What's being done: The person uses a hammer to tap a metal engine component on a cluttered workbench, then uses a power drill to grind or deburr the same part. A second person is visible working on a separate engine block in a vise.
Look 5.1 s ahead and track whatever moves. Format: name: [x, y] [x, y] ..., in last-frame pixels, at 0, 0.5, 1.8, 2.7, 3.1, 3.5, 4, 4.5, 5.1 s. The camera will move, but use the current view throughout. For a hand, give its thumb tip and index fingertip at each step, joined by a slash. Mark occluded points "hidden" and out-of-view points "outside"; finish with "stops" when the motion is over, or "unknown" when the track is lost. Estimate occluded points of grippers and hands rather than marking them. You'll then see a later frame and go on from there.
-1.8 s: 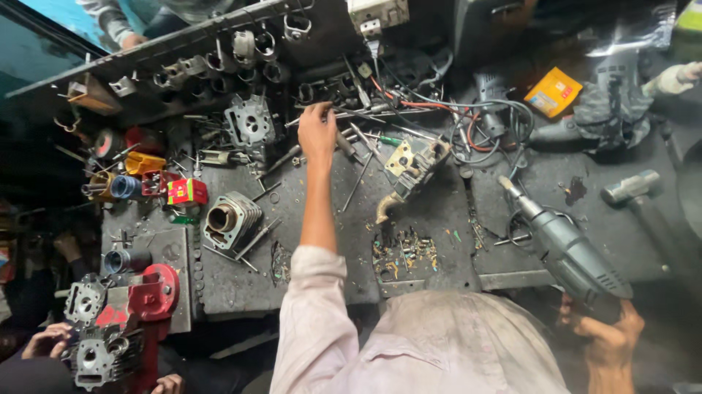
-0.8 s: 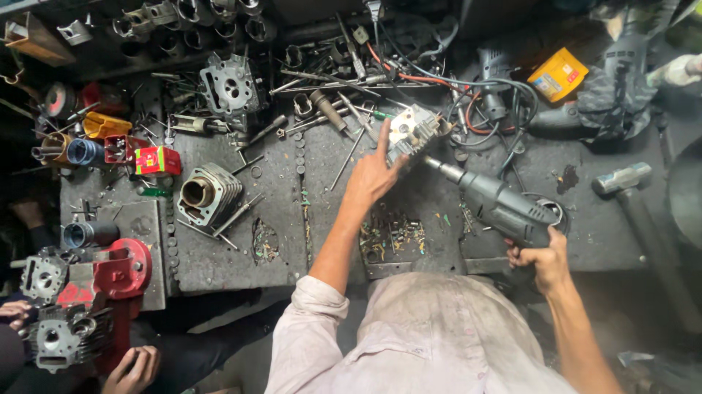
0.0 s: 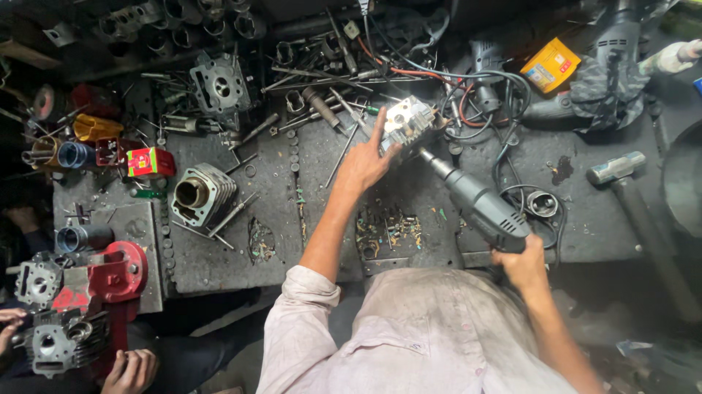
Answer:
grey power drill: [486, 208] [451, 218] [507, 253] [470, 147] [449, 198] [448, 206] [428, 219] [487, 212] [447, 216]
cylinder head with intake pipe: [408, 123] [409, 121] [394, 159] [389, 151] [382, 142] [384, 145] [386, 138] [360, 143] [360, 143]
left hand: [401, 146]/[379, 107] [403, 146]/[382, 107] [404, 163]/[404, 134] [383, 135]/[392, 123] [379, 132]/[388, 119] [377, 129]/[389, 118] [375, 128]/[387, 117] [394, 176]/[393, 158] [466, 250]/[451, 202]
right hand: [496, 253]/[497, 236] [473, 272]/[482, 216] [531, 313]/[528, 268] [526, 182]/[493, 145] [493, 245]/[472, 182] [487, 253]/[474, 196] [473, 272]/[453, 199] [513, 267]/[512, 217] [473, 260]/[466, 209]

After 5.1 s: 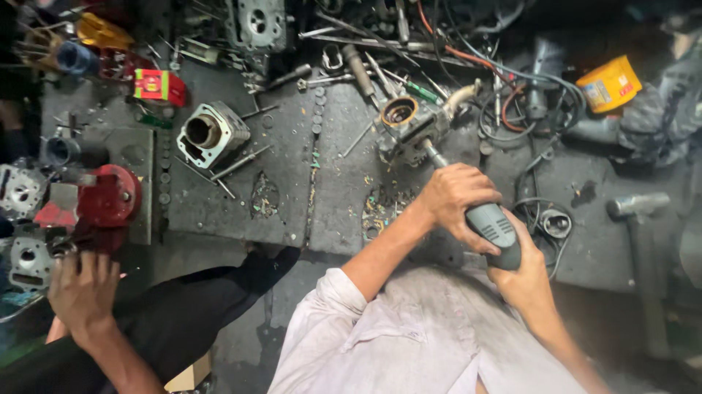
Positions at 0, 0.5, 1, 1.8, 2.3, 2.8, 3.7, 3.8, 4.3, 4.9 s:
grey power drill: [480, 212] [469, 219] [491, 214] [478, 219] [465, 225] [479, 220] [467, 227] [467, 228] [495, 220] [551, 242]
cylinder head with intake pipe: [410, 127] [410, 127] [410, 127] [410, 127] [410, 127] [410, 127] [410, 127] [410, 127] [410, 127] [440, 141]
left hand: [494, 250]/[492, 200] [470, 257]/[483, 205] [502, 256]/[507, 208] [495, 259]/[493, 211] [485, 259]/[481, 212] [493, 257]/[495, 209] [476, 267]/[488, 213] [473, 269]/[486, 215] [507, 254]/[508, 208] [440, 133]/[433, 116]
right hand: [493, 260]/[501, 210] [482, 268]/[497, 211] [499, 268]/[517, 218] [493, 269]/[501, 218] [487, 272]/[492, 222] [490, 262]/[502, 218] [481, 278]/[498, 218] [477, 279]/[497, 219] [501, 263]/[514, 219] [553, 302]/[562, 265]

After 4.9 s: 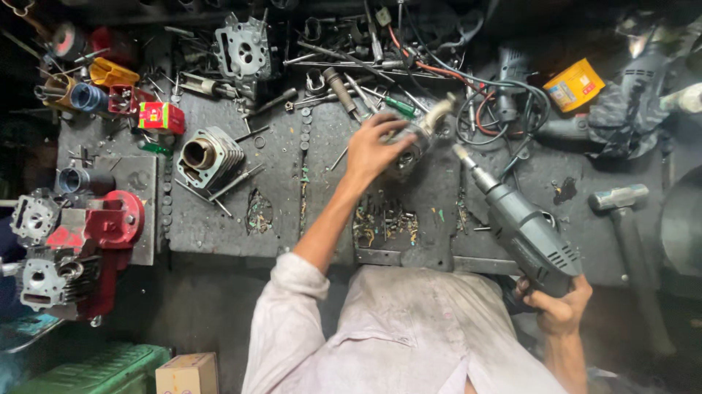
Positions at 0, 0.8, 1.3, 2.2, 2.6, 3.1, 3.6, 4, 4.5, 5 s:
grey power drill: [526, 232] [459, 208] [464, 206] [459, 214] [457, 214] [461, 208] [451, 212] [453, 211] [460, 207] [487, 215]
cylinder head with intake pipe: [405, 144] [388, 146] [397, 153] [398, 149] [398, 149] [399, 150] [399, 146] [399, 148] [399, 151] [401, 165]
left hand: [409, 138]/[402, 123] [374, 158]/[362, 133] [364, 106]/[371, 104] [356, 106]/[372, 106] [358, 104]/[374, 103] [361, 105]/[376, 105] [359, 104]/[374, 105] [360, 103]/[374, 104] [359, 105]/[374, 105] [405, 96]/[405, 91]
right hand: [535, 292]/[540, 254] [472, 252]/[482, 206] [475, 252]/[491, 207] [473, 263]/[483, 217] [470, 261]/[484, 215] [472, 255]/[487, 210] [468, 256]/[478, 211] [469, 257]/[480, 212] [470, 253]/[485, 208] [496, 266]/[511, 220]

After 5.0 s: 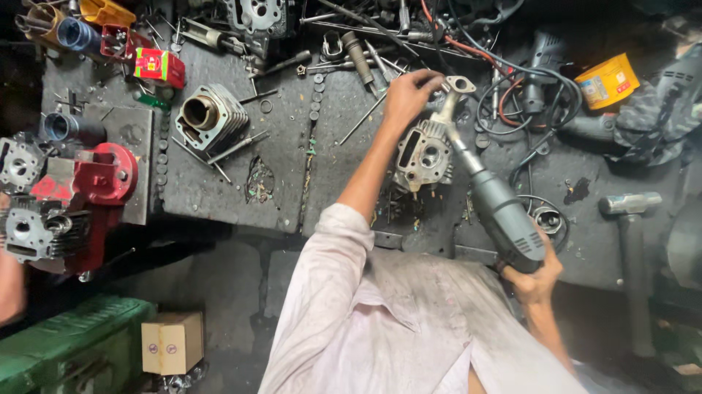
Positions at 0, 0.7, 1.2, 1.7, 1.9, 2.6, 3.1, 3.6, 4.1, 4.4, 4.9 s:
grey power drill: [505, 216] [497, 223] [496, 225] [499, 225] [505, 221] [508, 219] [508, 222] [525, 215] [524, 226] [499, 225] [503, 225]
cylinder head with intake pipe: [426, 154] [437, 134] [439, 134] [441, 137] [440, 134] stops
left hand: [437, 82]/[437, 77] [419, 114]/[416, 105] [418, 107]/[424, 103] [420, 108]/[425, 106] [420, 109]/[426, 106] [420, 108]/[428, 105] [420, 108]/[428, 106] [418, 107]/[427, 105] [403, 120]/[406, 120] [419, 109]/[425, 101] [421, 105]/[434, 97]
right hand: [507, 268]/[530, 224] [508, 275]/[523, 229] [503, 274]/[520, 229] [507, 271]/[521, 226] [510, 269]/[517, 238] [515, 268]/[516, 249] [520, 272]/[517, 252] [530, 266]/[531, 247] [529, 279]/[534, 247] [510, 274]/[511, 250] [510, 271]/[509, 254]

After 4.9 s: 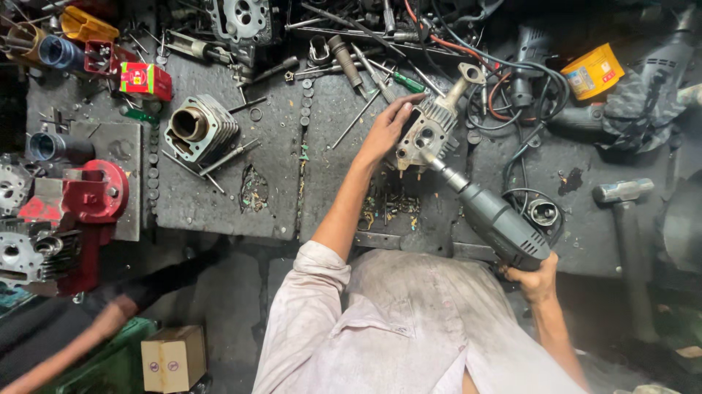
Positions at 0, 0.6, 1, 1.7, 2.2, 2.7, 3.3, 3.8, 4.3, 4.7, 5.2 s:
grey power drill: [499, 222] [496, 223] [484, 235] [483, 232] [477, 229] [471, 234] [478, 238] [480, 240] [484, 242] [477, 248] [490, 252]
cylinder head with intake pipe: [429, 132] [428, 133] [428, 137] [427, 134] [424, 133] [425, 137] [420, 143] [423, 142] [424, 144] [422, 146] [421, 166]
left hand: [410, 107]/[423, 98] [409, 107]/[422, 98] [402, 112]/[413, 101] [403, 113]/[411, 98] [403, 112]/[414, 102] [402, 112]/[413, 101] [389, 137]/[393, 125] [389, 136]/[393, 123] [390, 138]/[394, 125] [390, 133]/[395, 120] [427, 87]/[442, 86]
right hand: [508, 269]/[506, 252] [504, 273]/[513, 239] [495, 276]/[509, 232] [494, 278]/[508, 233] [489, 278]/[505, 235] [486, 278]/[499, 235] [492, 283]/[506, 237] [487, 286]/[504, 240] [490, 288]/[507, 243] [483, 284]/[503, 242] [502, 296]/[520, 251]

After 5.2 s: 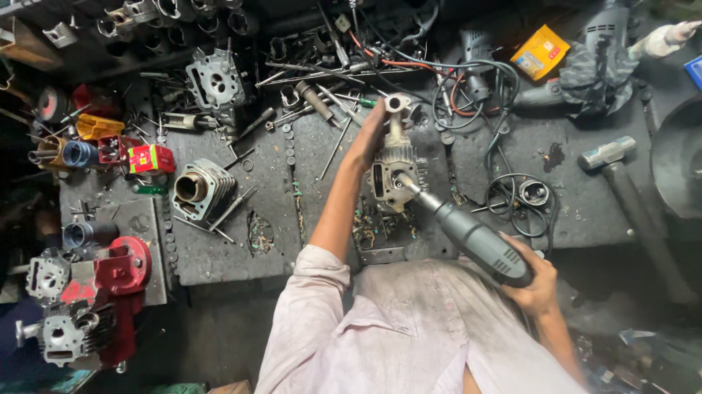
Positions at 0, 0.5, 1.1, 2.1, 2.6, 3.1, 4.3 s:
grey power drill: [478, 241] [505, 222] [477, 189] [508, 192] [480, 205] [479, 216] [483, 216]
cylinder head with intake pipe: [396, 175] [389, 136] [376, 139] [372, 133] [395, 160] [394, 158] [389, 162]
left hand: [382, 105]/[397, 100] [318, 170]/[329, 152] [379, 174]/[352, 163] [380, 172]/[338, 139] [364, 178]/[363, 154] [361, 176]/[363, 157] [358, 172]/[361, 157]
right hand: [500, 281]/[505, 234] [523, 271]/[531, 222] [508, 229]/[504, 189] [521, 242]/[519, 214] [504, 246]/[499, 218] [501, 262]/[496, 219] [500, 259]/[503, 238]

